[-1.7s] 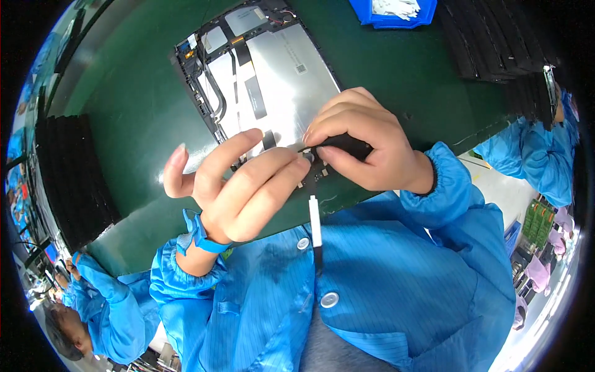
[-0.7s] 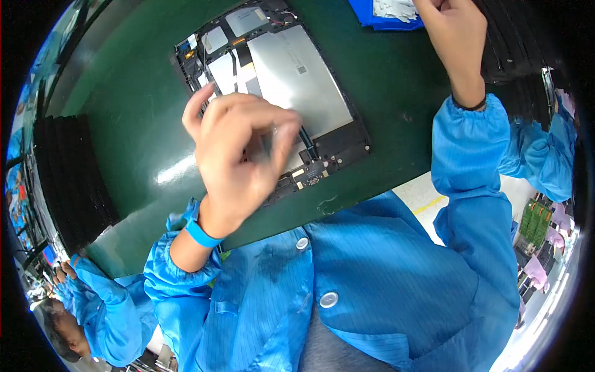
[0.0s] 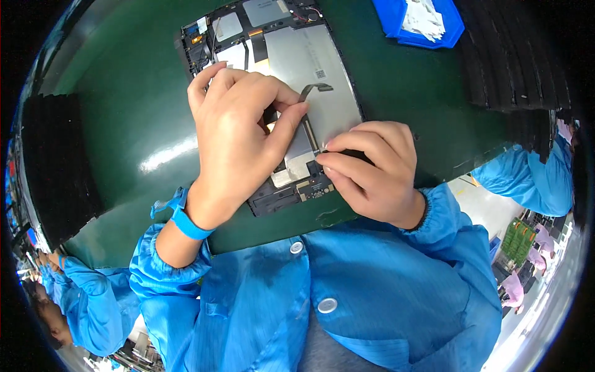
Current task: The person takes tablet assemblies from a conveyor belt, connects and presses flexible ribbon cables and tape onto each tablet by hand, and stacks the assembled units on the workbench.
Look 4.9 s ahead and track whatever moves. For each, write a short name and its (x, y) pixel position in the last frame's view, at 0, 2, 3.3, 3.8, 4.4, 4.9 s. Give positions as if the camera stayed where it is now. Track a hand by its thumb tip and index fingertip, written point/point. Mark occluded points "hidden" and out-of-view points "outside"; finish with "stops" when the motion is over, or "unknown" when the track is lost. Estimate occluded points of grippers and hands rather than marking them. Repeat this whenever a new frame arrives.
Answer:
open tablet assembly: (276, 100) (276, 100) (276, 100) (276, 100) (294, 93) (179, 27)
narrow black ribbon cable: (304, 116) (298, 121) (296, 91) (300, 85) (320, 77) outside
left hand: (297, 109)/(285, 106) (288, 110)/(279, 108) (296, 122)/(288, 51) (303, 136)/(298, 44) (243, 95)/(198, 69) (138, 70)/(165, 37)
right hand: (332, 170)/(328, 160) (321, 168)/(321, 159) (330, 170)/(330, 160) (331, 161)/(337, 154) (360, 76)/(362, 45) outside

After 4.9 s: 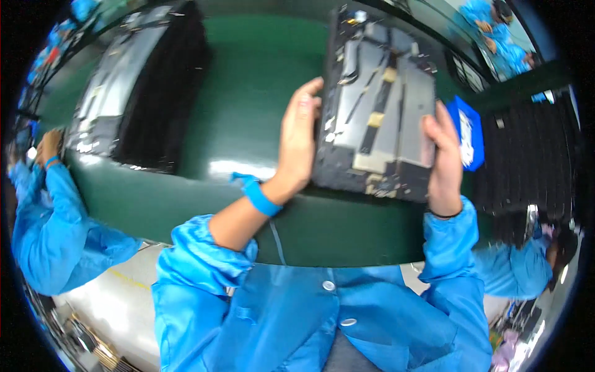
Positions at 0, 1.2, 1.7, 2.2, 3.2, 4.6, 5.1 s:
open tablet assembly: (379, 104) (117, 51) (117, 51) (117, 51) hidden hidden hidden
open tablet assembly: (468, 73) (468, 73) (468, 73) (468, 73) (413, 70) (391, 143) (373, 153)
narrow black ribbon cable: hidden hidden hidden hidden hidden (396, 235) (381, 249)
left hand: (305, 94)/(319, 83) (347, 146)/(353, 136) (364, 158)/(368, 156) (352, 166)/(358, 162) (355, 161)/(361, 158) (363, 205)/(339, 148) (345, 195)/(338, 156)
right hand: (427, 117)/(428, 98) (315, 118)/(298, 105) (426, 58)/(419, 55) (445, 64)/(445, 63) (450, 76)/(445, 69) (412, 148)/(412, 124) (411, 174)/(424, 142)

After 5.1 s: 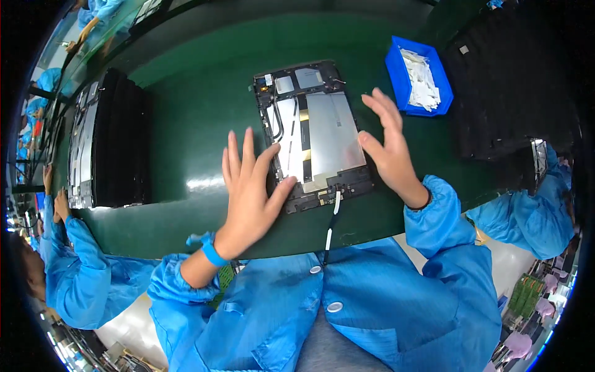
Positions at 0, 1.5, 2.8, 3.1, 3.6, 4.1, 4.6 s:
narrow black ribbon cable: (330, 231) (330, 231) (330, 231) (330, 231) (339, 243) (331, 241) (339, 214)
left hand: (292, 181)/(274, 145) (303, 143)/(296, 137) (300, 147)/(298, 134) (291, 140)/(288, 113) (315, 185)/(326, 179) (317, 207)/(332, 204) (315, 192)/(326, 186)
right hand: (361, 138)/(367, 100) (437, 84)/(438, 71) (329, 214)/(312, 187) (327, 166)/(313, 141) (338, 196)/(332, 192) (335, 185)/(327, 179) (338, 182)/(327, 166)

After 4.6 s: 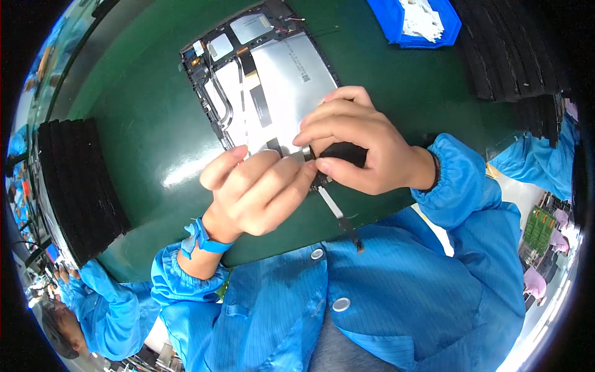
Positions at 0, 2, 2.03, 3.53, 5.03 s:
narrow black ribbon cable: (332, 205) (300, 99) (301, 99) (301, 101) (300, 88)
left hand: (296, 177)/(307, 169) (300, 113)/(287, 116) (301, 112)/(287, 115) (302, 108)/(287, 111) (230, 124)/(207, 103)
right hand: (323, 160)/(303, 145) (337, 160)/(337, 155) (338, 159)/(338, 156) (344, 157)/(336, 153) (333, 76)/(339, 39)

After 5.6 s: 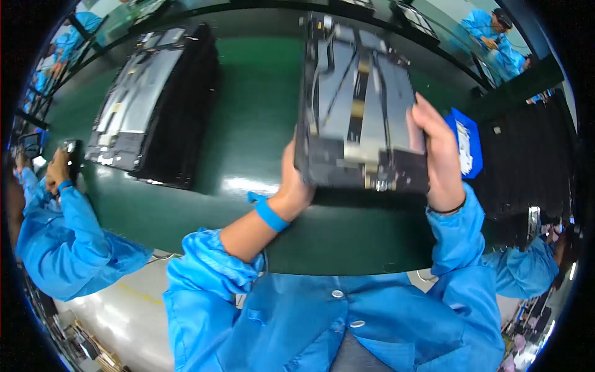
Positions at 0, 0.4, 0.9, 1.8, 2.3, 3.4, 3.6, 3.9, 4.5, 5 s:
open tablet assembly: (361, 107) (142, 75) (124, 99) (145, 74) stops
narrow black ribbon cable: (385, 116) (153, 65) (134, 90) hidden hidden hidden hidden hidden hidden hidden
left hand: (302, 135)/(323, 137) (336, 148)/(348, 141) (336, 152)/(346, 145) (385, 184)/(383, 162) (380, 185)/(381, 167) unknown
right hand: (416, 108)/(395, 87) (182, 39)/(195, 23) (172, 62)/(189, 36) (365, 203)/(365, 167) unknown

